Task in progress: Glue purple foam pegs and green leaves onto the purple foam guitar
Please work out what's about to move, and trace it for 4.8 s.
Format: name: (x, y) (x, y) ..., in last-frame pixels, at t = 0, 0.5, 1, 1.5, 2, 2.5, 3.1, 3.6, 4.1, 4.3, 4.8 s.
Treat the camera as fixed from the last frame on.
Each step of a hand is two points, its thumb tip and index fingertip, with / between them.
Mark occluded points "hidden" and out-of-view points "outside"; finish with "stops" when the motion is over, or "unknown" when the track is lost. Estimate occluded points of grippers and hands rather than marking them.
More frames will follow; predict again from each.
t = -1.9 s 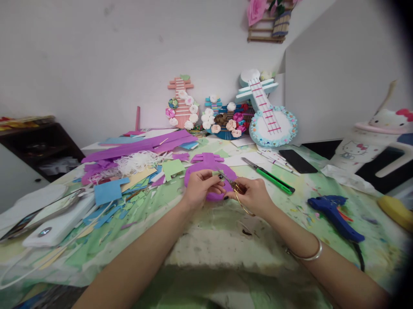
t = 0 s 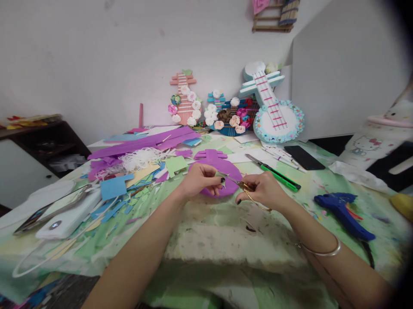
left hand: (225, 181)/(219, 186) (225, 183)/(220, 187) (225, 184)/(218, 188) (226, 182)/(222, 185) (227, 182)/(228, 185) (225, 179)/(222, 186) (224, 178)/(217, 188) (220, 183)/(217, 190) (218, 185)/(211, 191) (217, 187)/(212, 193) (217, 189)/(212, 193)
right hand: (233, 197)/(251, 194) (234, 198)/(254, 195) (234, 199)/(255, 194) (236, 186)/(257, 188) (234, 189)/(246, 189) (231, 193)/(243, 191) (230, 194)/(245, 193) (230, 196)/(249, 195) (231, 200)/(249, 196) stops

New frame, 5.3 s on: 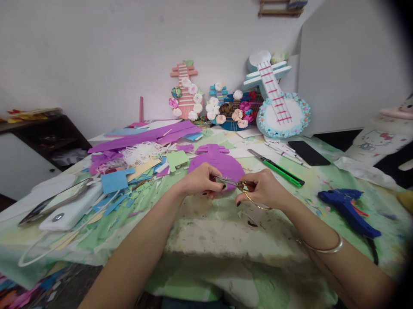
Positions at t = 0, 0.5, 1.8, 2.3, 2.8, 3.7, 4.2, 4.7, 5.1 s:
gold-handled scissors: (242, 185) (243, 187) (258, 169) (255, 163) stops
green foam leaf: (223, 185) (223, 185) (226, 175) (229, 180) (214, 168) (218, 158) (223, 137) (213, 136) (220, 132)
green foam leaf: hidden hidden hidden (233, 181) (239, 170) (235, 166) (227, 143) (228, 139) (227, 134)
left hand: (220, 189)/(220, 192) (220, 191)/(219, 193) (228, 177)/(224, 183) (230, 172)/(229, 186) (203, 152)/(208, 160) (215, 165)/(214, 168) (222, 142)/(221, 144) (212, 139)/(210, 141) (219, 134)/(219, 138)
right hand: (233, 198)/(247, 194) (233, 198)/(249, 195) (260, 168)/(257, 168) (236, 179)/(238, 183) (243, 169)/(246, 173) (240, 164)/(239, 164) (226, 137)/(226, 140) (228, 131)/(227, 134) (226, 130)/(228, 131)

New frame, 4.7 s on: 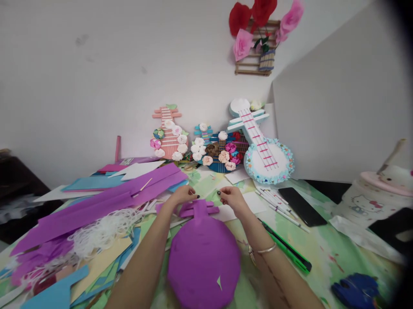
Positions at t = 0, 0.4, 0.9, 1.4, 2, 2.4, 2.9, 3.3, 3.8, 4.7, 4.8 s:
green foam leaf: (200, 196) (207, 195) (208, 187) (209, 186) (208, 185) (209, 188) (209, 183) (209, 183) (208, 180) (210, 179) (211, 179)
green foam leaf: (217, 197) (216, 196) (213, 191) (213, 191) (212, 191) (212, 192) (211, 192) (211, 190) (216, 183) stops
left hand: (199, 197)/(196, 197) (206, 196)/(207, 197) (210, 189)/(210, 192) (210, 189)/(209, 188) (210, 189)/(206, 188) (210, 191)/(205, 190) (213, 187)/(210, 187) (211, 185)/(208, 185) (208, 179)/(207, 184) stops
right hand: (217, 189)/(216, 190) (214, 192)/(216, 192) (213, 187)/(212, 183) (214, 188)/(215, 185) (214, 189)/(213, 186) (215, 190)/(214, 186) (213, 190)/(213, 187) (213, 188)/(214, 185) (220, 181)/(221, 179) (217, 184)/(215, 177) (216, 183)/(214, 180)

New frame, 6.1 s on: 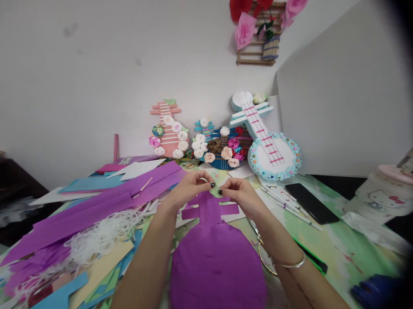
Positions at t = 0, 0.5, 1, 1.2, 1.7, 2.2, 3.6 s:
left hand: (216, 185)/(214, 185) (216, 186)/(212, 186) (217, 188)/(212, 186) (216, 192)/(214, 186) (215, 194)/(214, 189) (212, 196)/(215, 194) (215, 195)/(214, 191)
right hand: (219, 193)/(225, 193) (219, 193)/(224, 192) (214, 195)/(218, 188) (214, 196)/(218, 187) (222, 193)/(221, 188) (223, 197)/(223, 195) (223, 189)/(223, 188)

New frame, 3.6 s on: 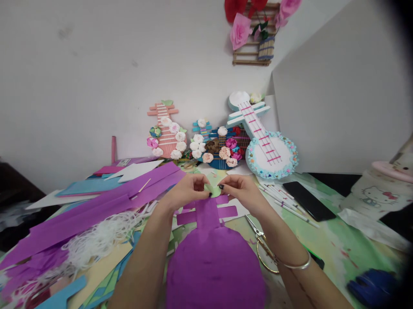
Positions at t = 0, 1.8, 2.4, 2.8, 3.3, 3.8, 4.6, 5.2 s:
green foam leaf: (209, 190) (218, 234) hidden hidden hidden (229, 235) (252, 254) (253, 255)
blue hot glue gun: (374, 288) (385, 303) (389, 308) outside outside outside outside outside
left hand: (212, 195)/(211, 191) (219, 232)/(221, 232) (234, 244)/(228, 242) (225, 245)/(226, 235) (222, 244)/(231, 242) (230, 231)/(231, 232) (252, 251)/(251, 247) (253, 251)/(249, 247)
right hand: (220, 189)/(220, 188) outside unknown

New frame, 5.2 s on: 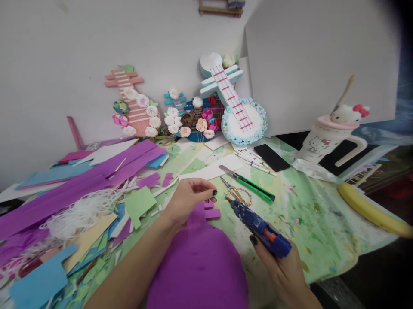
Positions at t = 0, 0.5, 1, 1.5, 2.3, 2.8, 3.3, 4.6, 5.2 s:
green foam leaf: (217, 196) (217, 194) (212, 191) (216, 203) (192, 192) (195, 191) stops
blue hot glue gun: (259, 229) (260, 235) (288, 228) (310, 223) stops
left hand: (217, 193)/(215, 192) (218, 191)/(216, 190) (215, 193)/(213, 189) (220, 203)/(217, 196) (188, 192)/(190, 200) (193, 189)/(193, 198) (194, 189)/(193, 199) (197, 193)/(196, 199) (194, 199)/(198, 198)

